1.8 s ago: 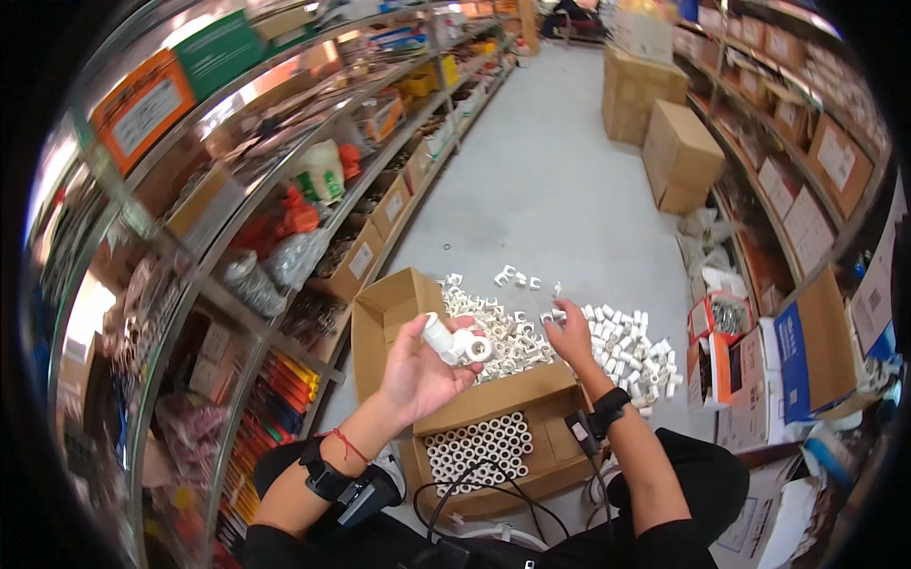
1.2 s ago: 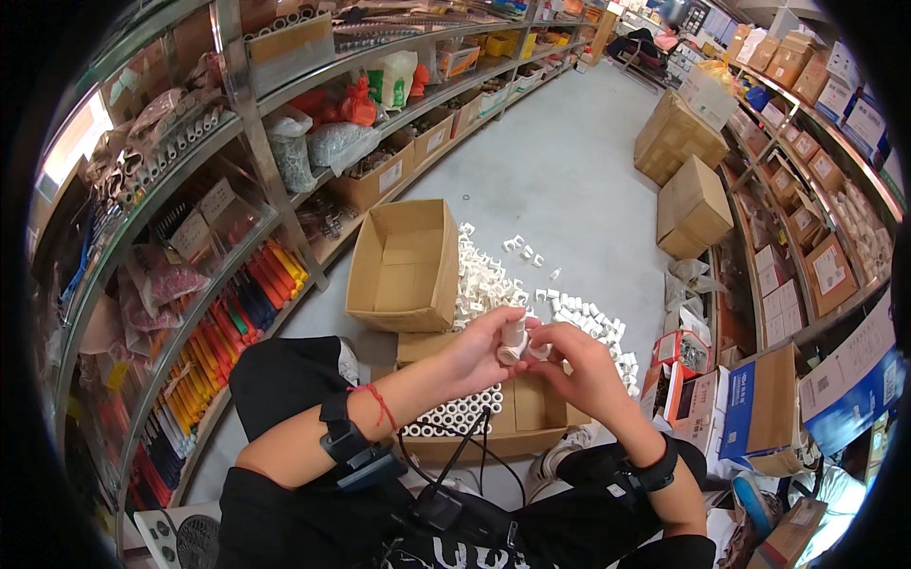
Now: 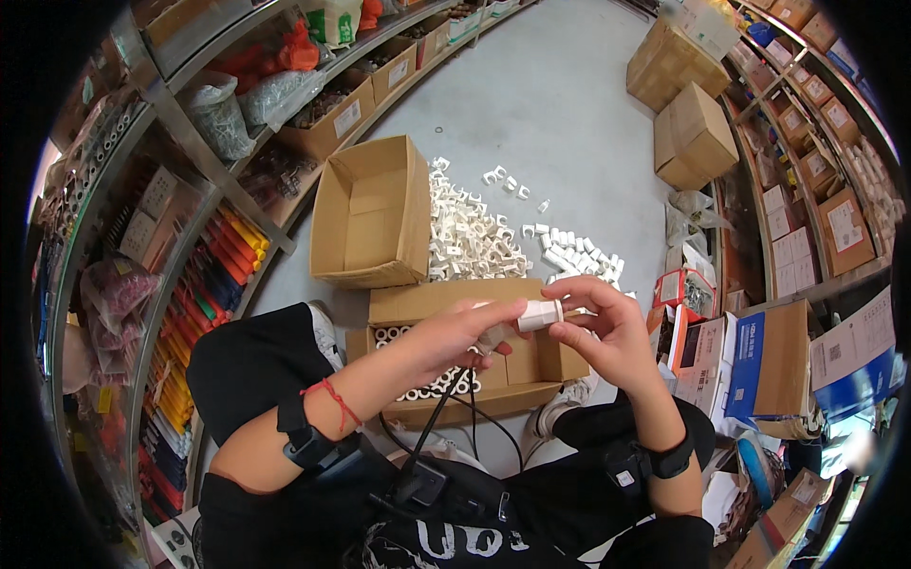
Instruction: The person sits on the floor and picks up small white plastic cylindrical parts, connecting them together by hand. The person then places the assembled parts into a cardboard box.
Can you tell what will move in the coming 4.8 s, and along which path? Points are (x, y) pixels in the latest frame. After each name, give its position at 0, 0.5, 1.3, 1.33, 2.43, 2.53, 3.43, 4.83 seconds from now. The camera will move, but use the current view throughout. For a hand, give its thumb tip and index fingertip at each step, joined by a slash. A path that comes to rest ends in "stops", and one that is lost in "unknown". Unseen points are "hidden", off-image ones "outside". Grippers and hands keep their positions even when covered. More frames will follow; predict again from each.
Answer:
white plastic pipe coupling: (539, 314) (505, 360) (489, 366) (489, 366) hidden hidden hidden hidden
white plastic pipe coupling: (497, 334) (459, 300) (462, 302) (462, 303) (502, 314) (512, 313) (493, 383) hidden
white plastic pipe coupling: (484, 347) (452, 316) (455, 320) (455, 321) (474, 310) (473, 315) (481, 319) (480, 324)
left hand: (523, 301)/(527, 323) (472, 263)/(485, 282) (475, 269)/(486, 287) (475, 269)/(485, 286) (486, 279)/(509, 293) (488, 282)/(506, 296) (499, 284)/(507, 301) (481, 311)/(477, 298)
right hand: (553, 328)/(552, 293) (498, 361)/(513, 357) (488, 378)/(495, 373) (487, 377)/(494, 373) (501, 329)/(500, 297) (520, 321)/(510, 296) (496, 389)/(497, 381) (483, 322)/(488, 322)

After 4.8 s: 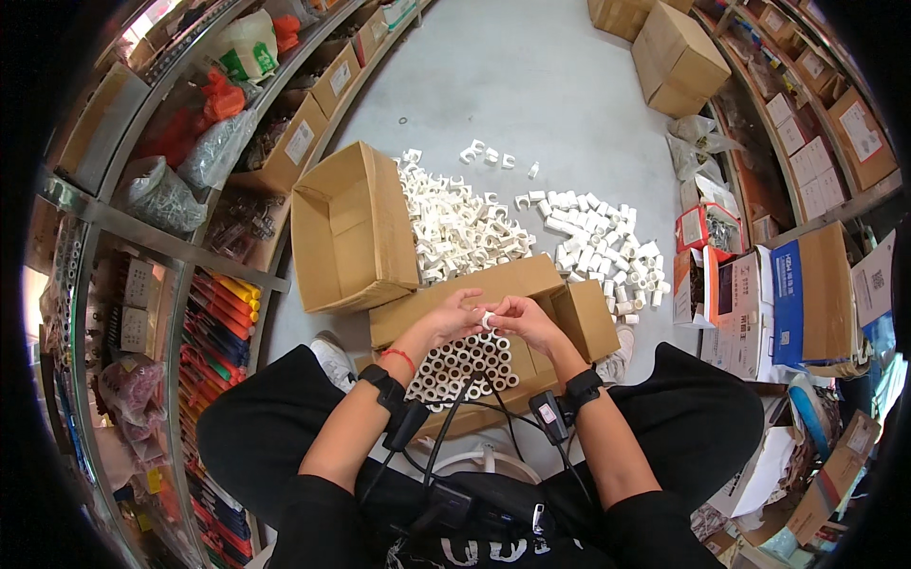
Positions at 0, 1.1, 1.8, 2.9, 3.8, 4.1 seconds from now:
left hand: (486, 308)/(482, 293) (476, 306)/(483, 312) (476, 303)/(477, 309) (455, 310)/(453, 313) (464, 313)/(461, 313) (464, 315)/(461, 314)
right hand: (491, 319)/(497, 318) (506, 320)/(513, 316) (561, 291)/(570, 296) (542, 278)/(554, 260) (544, 276)/(556, 269) (546, 278)/(557, 273)

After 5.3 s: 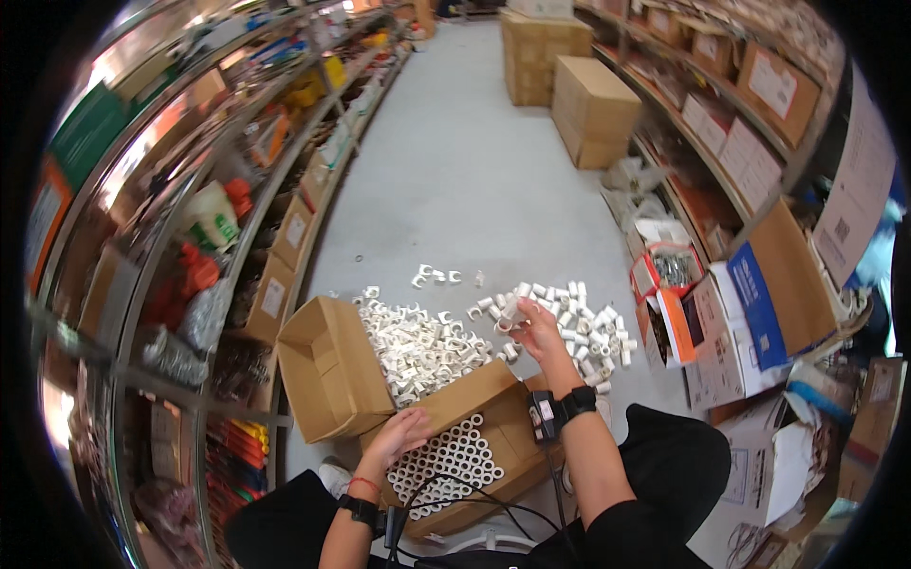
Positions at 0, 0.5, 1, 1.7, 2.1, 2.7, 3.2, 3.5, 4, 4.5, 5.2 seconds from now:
white plastic pipe coupling: hidden hidden (395, 394) (443, 397) (504, 427) (495, 430) (498, 426) (496, 426) (494, 426) hidden hidden
white plastic pipe coupling: hidden hidden hidden (389, 428) (408, 444) (413, 436) (423, 437) (423, 436) (422, 438) (427, 437) (451, 425)
white plastic pipe coupling: hidden hidden hidden (384, 436) (400, 451) (404, 444) (414, 444) (414, 443) (413, 445) (417, 443) (430, 438)
white plastic pipe coupling: hidden hidden hidden (398, 446) (410, 464) (416, 457) (427, 457) stops
white plastic pipe coupling: hidden hidden hidden (390, 453) (400, 466) (403, 455) (412, 454) (412, 453) (411, 455) (416, 454) (422, 461)
left hand: (418, 411)/(425, 412) (384, 399)/(419, 398) (390, 404)/(415, 402) (376, 421)/(401, 424) (397, 433)/(421, 444) (399, 426)/(426, 435) (410, 427)/(435, 436) (409, 426)/(436, 436) (409, 427)/(435, 436) (411, 427)/(437, 437) (417, 425)/(445, 434)
right hand: (519, 303)/(515, 300) (396, 420)/(399, 406) (405, 414)/(394, 403) (457, 399)/(449, 398) (500, 427)/(505, 429) (491, 427)/(501, 427) (495, 428)/(501, 426) (497, 428)/(502, 425) (498, 427)/(502, 425) (475, 422)/(478, 415) (458, 424)/(446, 417)

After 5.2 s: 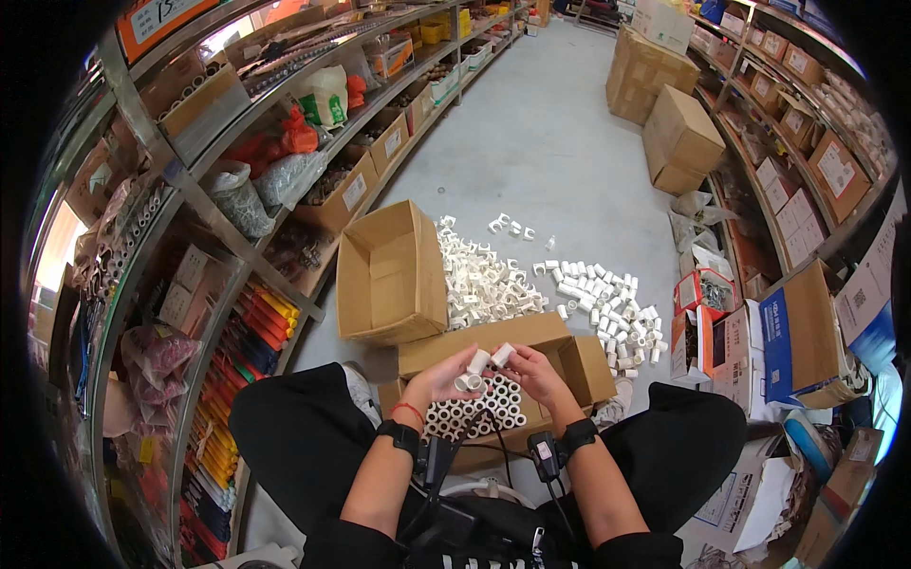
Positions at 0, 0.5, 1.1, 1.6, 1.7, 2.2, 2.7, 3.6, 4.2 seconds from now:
white plastic pipe coupling: (503, 354) (540, 373) (532, 391) (525, 392) (526, 391) hidden hidden hidden hidden
white plastic pipe coupling: (478, 361) (473, 365) (470, 374) (471, 376) (472, 374) (478, 363) (492, 366) (533, 402) (531, 401)
white plastic pipe coupling: (463, 383) (452, 384) (449, 391) (448, 392) (449, 391) (456, 382) (460, 384) (445, 386) (444, 388)
left hand: (472, 344)/(493, 363) (467, 355)/(481, 366) (463, 370)/(472, 371) (465, 370)/(474, 373) (464, 370)/(473, 373) (469, 362)/(477, 363) (481, 365)/(495, 369) (461, 368)/(470, 364) (458, 370)/(468, 368)
right hand: (512, 354)/(499, 347) (536, 373)/(540, 371) (528, 393)/(538, 389) (523, 395)/(526, 390) (523, 394)/(527, 389) (504, 368)/(504, 361) (488, 377)/(489, 363) (527, 401)/(528, 398) (531, 403)/(531, 401)

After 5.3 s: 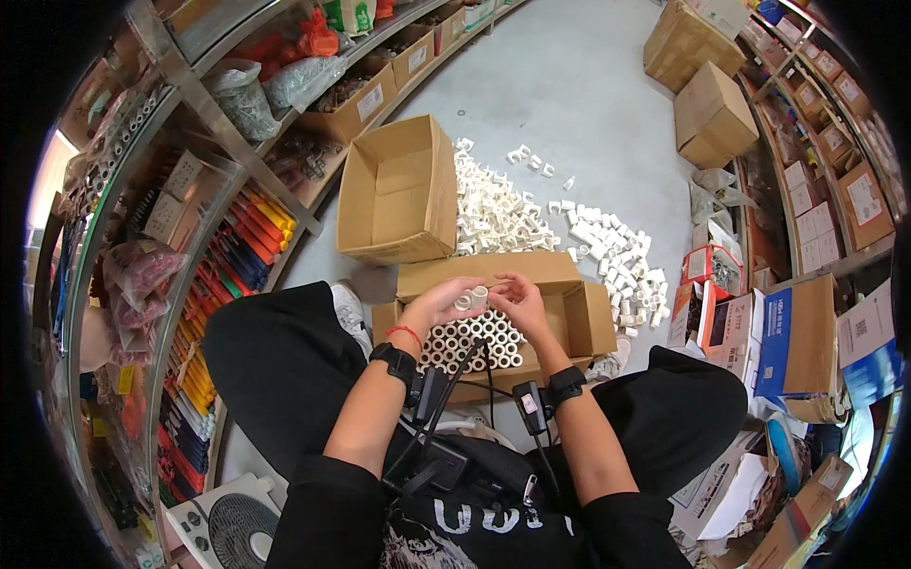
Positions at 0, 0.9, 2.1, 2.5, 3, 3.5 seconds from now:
white plastic pipe coupling: (478, 296) (490, 283) (495, 293) (497, 298) (531, 345) (530, 350)
left hand: (477, 280)/(487, 284) (477, 265)/(487, 282) (486, 288)/(488, 287) (486, 293)/(487, 290) (478, 290)/(476, 289) (469, 291)/(468, 291)
right hand: (489, 298)/(495, 278) (494, 298)/(493, 269) (512, 287)/(507, 288) (507, 300)/(507, 292) (529, 344)/(541, 343) (535, 340)/(541, 347)

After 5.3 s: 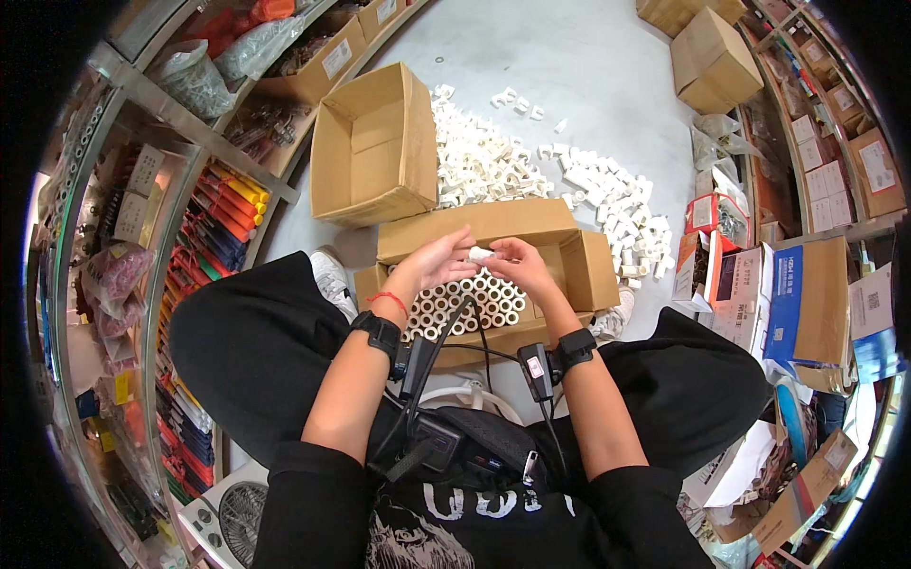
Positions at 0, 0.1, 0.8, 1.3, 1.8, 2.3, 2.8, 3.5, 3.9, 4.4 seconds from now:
white plastic pipe coupling: (480, 253) (482, 255) (486, 247) (527, 291) (524, 319) hidden hidden hidden hidden hidden
handful of white plastic pipe couplings: hidden hidden hidden hidden hidden hidden hidden (635, 250) (630, 253) (631, 197)
left hand: (465, 228)/(477, 245) (466, 229)/(478, 246) (476, 244)/(477, 247) (465, 245)/(467, 262) (457, 249)/(459, 262) (446, 246)/(449, 254) (405, 235)/(408, 241) (398, 236)/(402, 240) (401, 234)/(405, 240) (427, 144)/(436, 149)
right hand: (487, 259)/(489, 247) (489, 263)/(491, 250) (489, 254)/(492, 240) (523, 293)/(536, 290) (527, 318)/(528, 312) (577, 245)/(582, 250) (611, 251)/(622, 242) (622, 260)/(637, 252) (619, 260)/(628, 253) (627, 189)/(632, 177)

